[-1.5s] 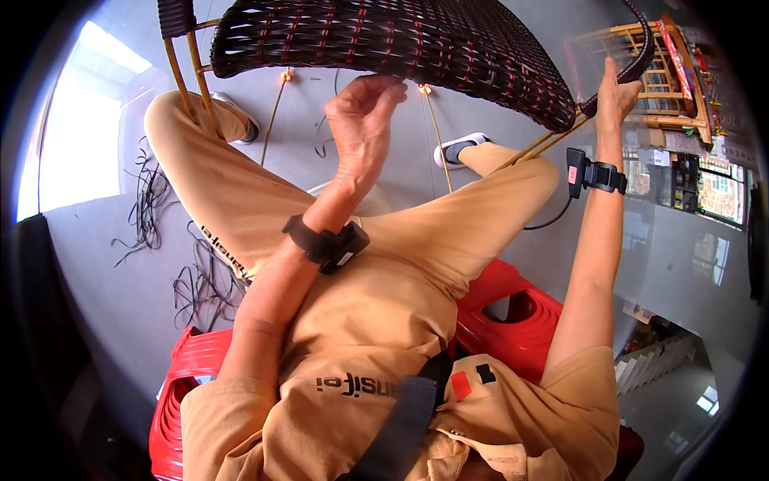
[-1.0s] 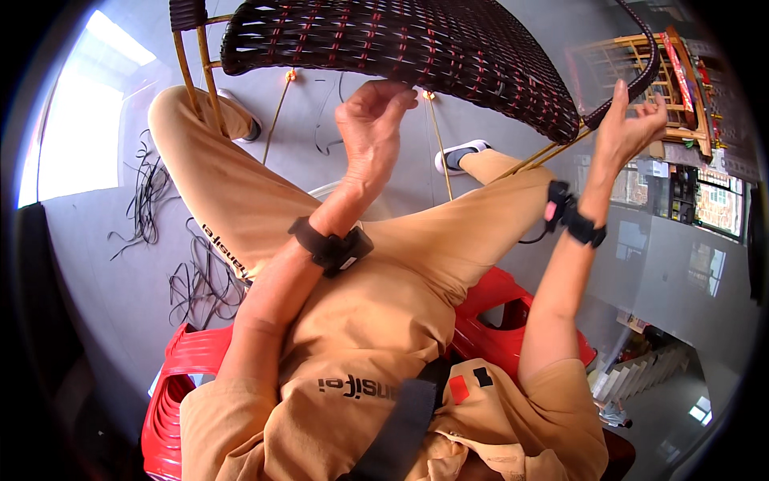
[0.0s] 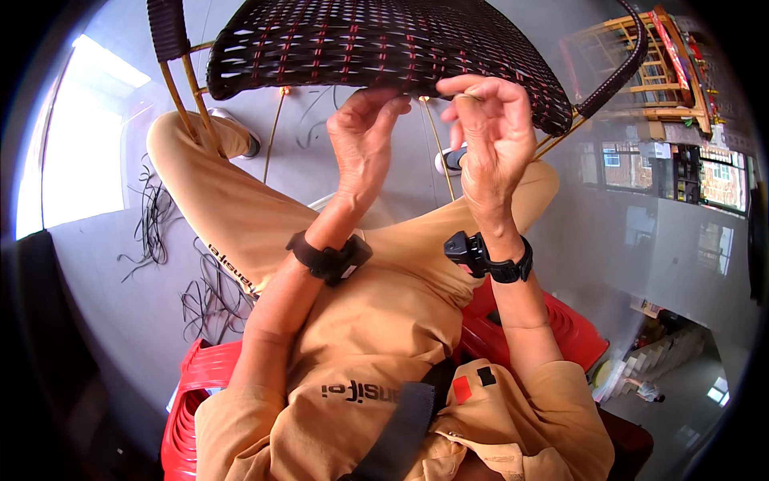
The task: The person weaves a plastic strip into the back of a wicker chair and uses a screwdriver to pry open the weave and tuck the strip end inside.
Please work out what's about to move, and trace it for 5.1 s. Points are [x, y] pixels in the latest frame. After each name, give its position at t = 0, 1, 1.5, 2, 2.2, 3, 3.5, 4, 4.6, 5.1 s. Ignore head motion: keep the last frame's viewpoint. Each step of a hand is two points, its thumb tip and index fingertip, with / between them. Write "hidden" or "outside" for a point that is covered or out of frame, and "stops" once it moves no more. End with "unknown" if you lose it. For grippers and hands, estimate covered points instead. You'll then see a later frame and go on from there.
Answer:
dark plastic weaving strip: [435, 97] [405, 100] [403, 99] [400, 105] [398, 105] [390, 103] [378, 108] [376, 111] [378, 109] [399, 102]
left hand: [399, 100]/[400, 93] [385, 102]/[385, 96] [389, 104]/[390, 106] [381, 113]/[385, 104] [359, 100]/[375, 76] [360, 109]/[383, 89] [358, 106]/[380, 90] [362, 104]/[382, 91] [360, 104]/[380, 89] [354, 90]/[371, 81]
right hand: [458, 95]/[467, 90] [413, 104]/[407, 115] [410, 105]/[403, 119] [409, 107]/[398, 116] [406, 107]/[398, 116] [396, 112]/[387, 113] [394, 105]/[386, 107] [392, 108]/[386, 106] [391, 112]/[388, 108] [412, 86]/[418, 71]

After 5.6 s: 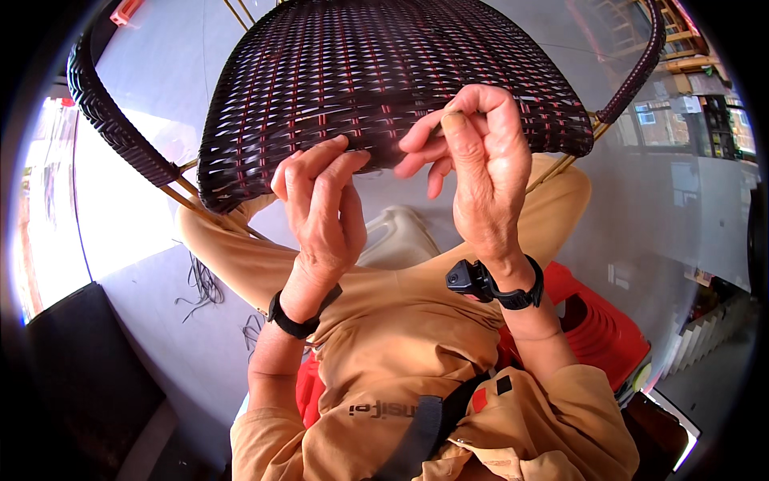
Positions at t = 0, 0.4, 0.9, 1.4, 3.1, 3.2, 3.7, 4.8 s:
dark plastic weaving strip: [442, 124] [480, 127] [409, 180] [402, 172] [396, 173] [395, 174] [390, 169] [385, 170]
left hand: [338, 171]/[358, 153] [343, 175]/[359, 150] [352, 182]/[377, 150] [360, 180]/[383, 151] [369, 174]/[385, 148] [367, 171]/[383, 147] [371, 162]/[373, 151] [361, 162]/[372, 142]
right hand: [456, 108]/[447, 107] [476, 131]/[473, 114] [414, 191]/[405, 196] [401, 174]/[408, 195] [399, 167]/[398, 182] [401, 166]/[400, 181] [399, 166]/[395, 184] [396, 171]/[392, 187]

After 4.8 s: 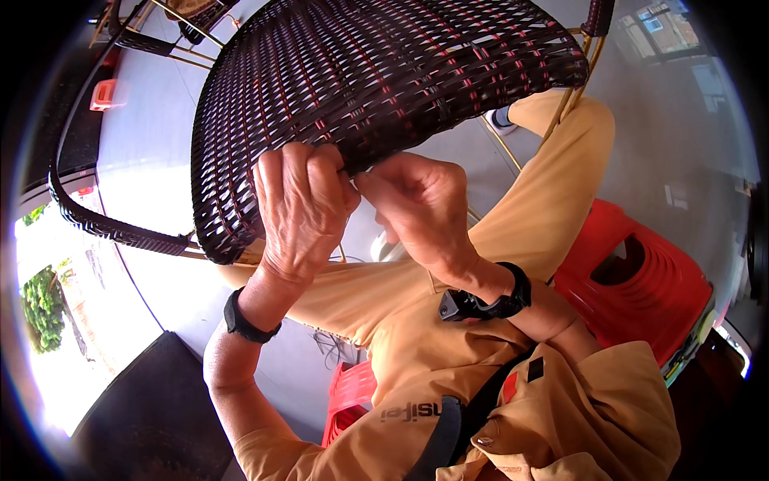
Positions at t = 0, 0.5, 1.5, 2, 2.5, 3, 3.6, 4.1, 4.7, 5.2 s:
dark plastic weaving strip: [354, 179] [349, 180] [354, 193] [352, 191] [354, 193] [358, 195] [355, 192] [333, 129] [273, 106] [374, 148]
left hand: [334, 176]/[331, 157] [331, 177]/[332, 163] [330, 178]/[330, 167] [329, 176]/[330, 167] [323, 179]/[329, 169] [313, 169]/[317, 147] [331, 162]/[326, 157] [303, 124]/[296, 114] [294, 155]/[301, 125] [313, 185]/[307, 167]
right hand: [362, 178]/[365, 195] [360, 182]/[362, 189] [365, 183]/[366, 189] [358, 177]/[368, 182] [364, 176]/[368, 180] [368, 181]/[369, 175] [369, 179]/[370, 175] [349, 151]/[349, 135] [278, 146]/[293, 133] [384, 189]/[384, 189]

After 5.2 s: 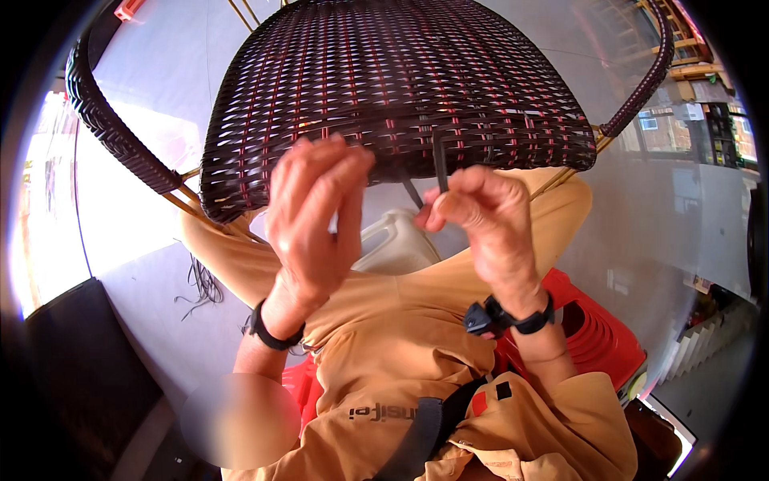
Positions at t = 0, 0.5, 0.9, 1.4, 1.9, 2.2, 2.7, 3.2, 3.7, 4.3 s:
dark plastic weaving strip: [440, 162] [415, 185] [404, 200] [398, 200] [396, 208] [394, 188] [383, 201] [384, 197] [383, 203] [378, 202]
left hand: [352, 172]/[363, 153] [396, 215]/[412, 196] [359, 198]/[378, 159] [376, 173]/[380, 157] [371, 174]/[373, 155] [367, 172]/[374, 153] [367, 163]/[371, 153] [367, 157]/[376, 149] [359, 158]/[370, 148] [362, 160]/[369, 148]
right hand: [439, 199]/[431, 199] [430, 188]/[424, 195] [415, 192]/[415, 208] [412, 182]/[409, 199] [406, 185]/[400, 202] [402, 185]/[398, 201] [406, 184]/[398, 194] [401, 181]/[395, 193] [394, 185]/[393, 197] [392, 179]/[387, 188]

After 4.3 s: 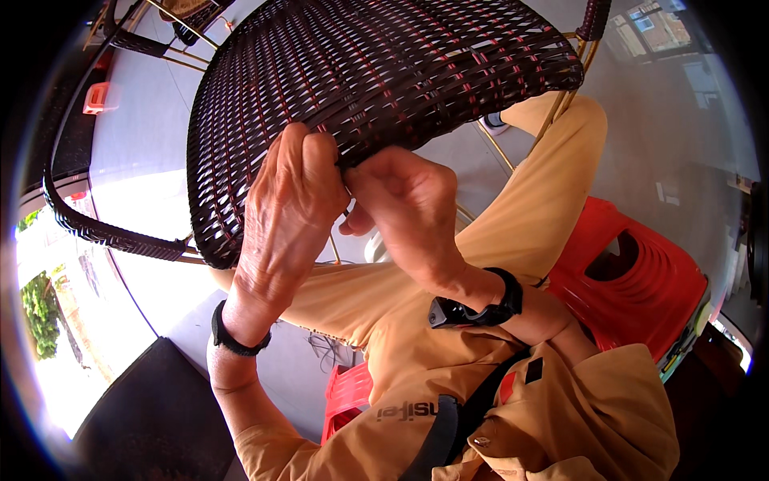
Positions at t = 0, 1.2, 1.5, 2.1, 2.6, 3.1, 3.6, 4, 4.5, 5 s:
dark plastic weaving strip: [347, 204] [358, 199] [361, 203] [337, 142] [248, 146] [314, 71] [309, 46] [320, 51] [425, 214] [416, 228]
left hand: [323, 167]/[320, 156] [325, 180]/[328, 168] [294, 190]/[295, 176] [278, 192]/[273, 166] [275, 193]/[274, 166] [277, 201]/[283, 180] [268, 191]/[277, 165] [281, 184]/[272, 157] [411, 227]/[405, 213] [404, 239]/[392, 226]
right hand: [353, 176]/[352, 188] [364, 166]/[370, 166] [364, 150]/[350, 127] [316, 68]/[320, 71] [229, 126]/[239, 115] outside outside/[286, 18] outside/[302, 19] [455, 94]/[416, 143] [429, 133]/[400, 154]

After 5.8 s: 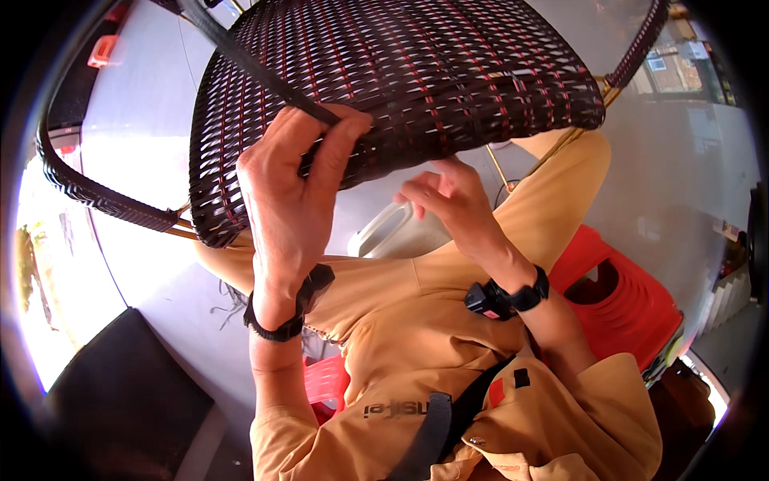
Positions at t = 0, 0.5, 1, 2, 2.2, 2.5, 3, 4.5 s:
dark plastic weaving strip: [264, 75] [287, 72] [295, 61] [296, 83] [271, 68] [275, 51] [309, 33] [392, 240]
left hand: [354, 127]/[356, 121] [336, 108]/[348, 132] [341, 109]/[347, 142] [327, 148]/[343, 162] [306, 118]/[326, 148] [304, 88]/[327, 123] [326, 86]/[332, 132] [354, 199]/[350, 170]
right hand: [409, 185]/[409, 180] [372, 186]/[363, 164] [375, 184]/[368, 175] [383, 175]/[376, 182] [382, 179]/[377, 187] [365, 195]/[370, 211] [363, 215]/[376, 222] [422, 178]/[419, 194]

